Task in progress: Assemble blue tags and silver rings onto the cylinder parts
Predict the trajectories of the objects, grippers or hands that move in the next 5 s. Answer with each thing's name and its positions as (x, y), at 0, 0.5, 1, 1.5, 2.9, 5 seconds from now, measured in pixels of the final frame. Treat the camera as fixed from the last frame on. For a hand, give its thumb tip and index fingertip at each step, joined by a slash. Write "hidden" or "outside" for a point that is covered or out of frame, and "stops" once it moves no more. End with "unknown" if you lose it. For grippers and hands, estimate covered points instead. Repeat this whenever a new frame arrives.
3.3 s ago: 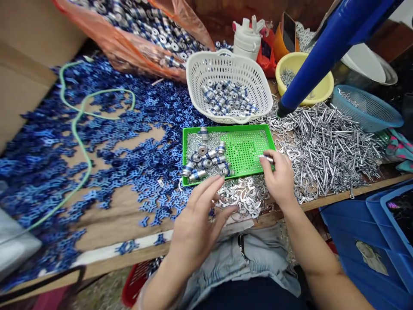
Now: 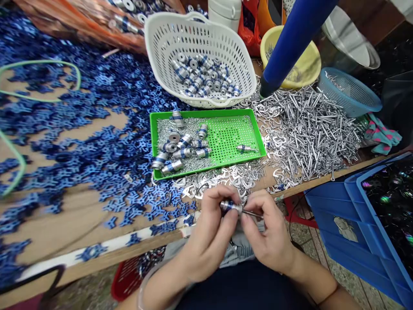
silver cylinder with blue band: (230, 208) (231, 215) (217, 204) (221, 208) (203, 180) hidden
thin metal pin: (252, 214) (254, 218) (239, 210) hidden (218, 210) (358, 59)
left hand: (231, 211)/(236, 195) (234, 223)/(231, 183) (227, 213)/(219, 191) (230, 216)/(227, 194) (208, 182)/(207, 168) unknown
right hand: (244, 219)/(246, 211) (237, 217)/(246, 197) (244, 216)/(236, 217) (236, 213)/(232, 231) (231, 216)/(220, 217) (377, 64)/(334, 76)

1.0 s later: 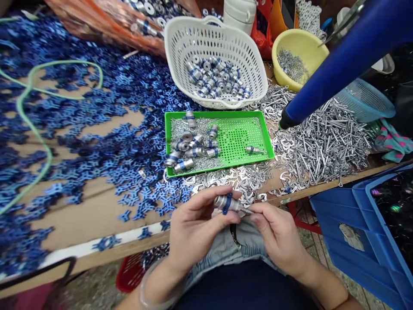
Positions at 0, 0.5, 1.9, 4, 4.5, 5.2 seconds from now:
silver cylinder with blue band: (227, 204) (231, 207) (215, 179) hidden hidden (227, 181)
thin metal pin: (248, 211) hidden (228, 209) (375, 64) hidden hidden
left hand: (238, 213)/(231, 191) (240, 216)/(238, 195) (221, 182)/(219, 168) unknown
right hand: (253, 217)/(245, 217) (246, 214)/(241, 231) (240, 216)/(229, 217) (395, 69)/(348, 80) (288, 176)/(282, 171) (253, 207)/(247, 199)

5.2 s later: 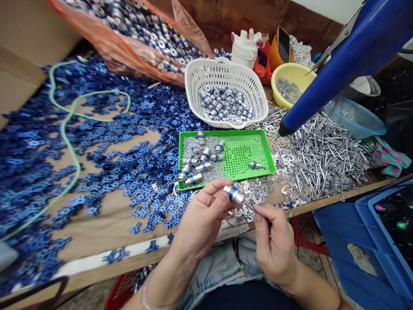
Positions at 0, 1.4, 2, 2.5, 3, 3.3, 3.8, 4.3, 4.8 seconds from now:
silver cylinder with blue band: (234, 194) (250, 155) stops
silver cylinder with blue band: (217, 158) hidden hidden hidden (273, 222) (265, 211) (269, 215) (268, 153) (262, 158)
silver cylinder with blue band: (219, 146) (219, 146) (219, 146) (219, 146) (219, 146) (219, 146) (219, 146) (219, 146) (221, 161)
thin metal pin: (251, 205) (258, 154) (258, 154) (258, 154) (258, 154) (258, 154) (258, 154) (258, 154) hidden
thin metal pin: hidden hidden (305, 202) (312, 205) (288, 217) (283, 214) (280, 216) (275, 158) (267, 165)
right hand: (259, 219)/(253, 210) (305, 165)/(302, 166) (301, 202)/(301, 197) (322, 207)/(321, 206) (291, 224)/(295, 206) (292, 226)/(295, 215) (280, 218)/(271, 201) (271, 162)/(267, 156) (292, 171)/(289, 165)

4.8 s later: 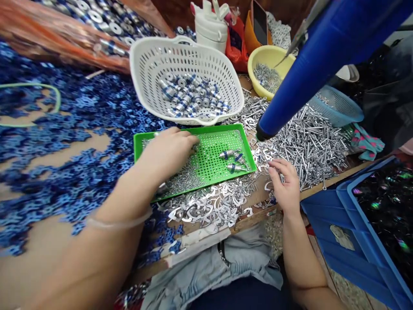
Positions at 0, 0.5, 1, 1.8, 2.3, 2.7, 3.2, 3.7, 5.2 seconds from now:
silver cylinder with blue band: (190, 164) (188, 196) (199, 209) (218, 233) (211, 236) (217, 245) (219, 219) (217, 238) (199, 248)
thin metal pin: hidden hidden (273, 177) (255, 213) (251, 229) (256, 226) (238, 226) hidden hidden
left hand: (193, 146)/(199, 145) (195, 199)/(205, 189) (235, 210)/(240, 209) (242, 228)/(247, 229) (235, 227)/(240, 227) (241, 237)/(244, 207) (209, 202)/(222, 204) (232, 237)/(217, 194) (205, 253)/(214, 200)
right hand: (272, 168)/(269, 162) (286, 147)/(286, 148) (273, 179)/(270, 176) (260, 226)/(256, 213) (259, 238)/(254, 243) (258, 239)/(251, 220) (233, 232)/(231, 226) (228, 224)/(228, 204) (217, 254)/(219, 267)

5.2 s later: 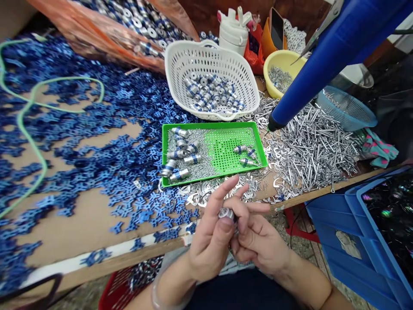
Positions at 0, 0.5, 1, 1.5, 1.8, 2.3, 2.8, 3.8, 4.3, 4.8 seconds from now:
silver cylinder with blue band: (226, 215) (233, 220) (227, 207) (221, 204) (228, 204) (229, 209) (228, 203) (244, 156) stops
thin metal pin: hidden hidden hidden hidden hidden hidden hidden hidden (315, 147) (302, 190)
left hand: (230, 220)/(239, 179) (243, 226)/(234, 182) (230, 208)/(227, 173) (220, 201)/(222, 176) (228, 206)/(231, 178) (236, 219)/(231, 177) (236, 210)/(236, 175) (189, 174)/(181, 167) (200, 195)/(205, 199) (265, 185)/(262, 185)
right hand: (236, 228)/(235, 242) (240, 224)/(236, 237) (244, 229)/(235, 232) (233, 230)/(237, 245) (231, 224)/(234, 242) (233, 227)/(232, 241) (237, 219)/(235, 233) (299, 157)/(297, 157) (306, 147)/(309, 143) (305, 189)/(311, 186)

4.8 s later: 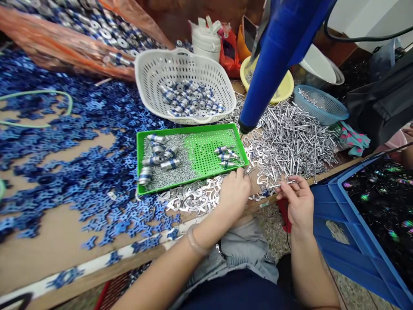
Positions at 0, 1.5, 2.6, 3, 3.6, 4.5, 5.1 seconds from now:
silver cylinder with blue band: hidden hidden hidden (208, 223) (221, 223) (231, 154) (232, 153)
silver cylinder with blue band: (170, 164) (170, 164) (170, 164) (170, 164) (170, 164) (173, 162) (147, 180)
thin metal pin: (281, 184) (236, 244) (231, 236) (226, 218) (229, 220) (238, 158) hidden
left hand: (247, 183)/(245, 185) (217, 240)/(223, 237) (215, 235)/(222, 235) (204, 231)/(215, 206) (205, 235)/(223, 209) (177, 164)/(175, 160) (139, 171)/(152, 181)
right hand: (283, 182)/(289, 179) (246, 255)/(250, 242) (246, 247)/(239, 246) (241, 230)/(230, 220) (228, 226)/(213, 215) (242, 161)/(239, 153) (258, 161)/(257, 163)

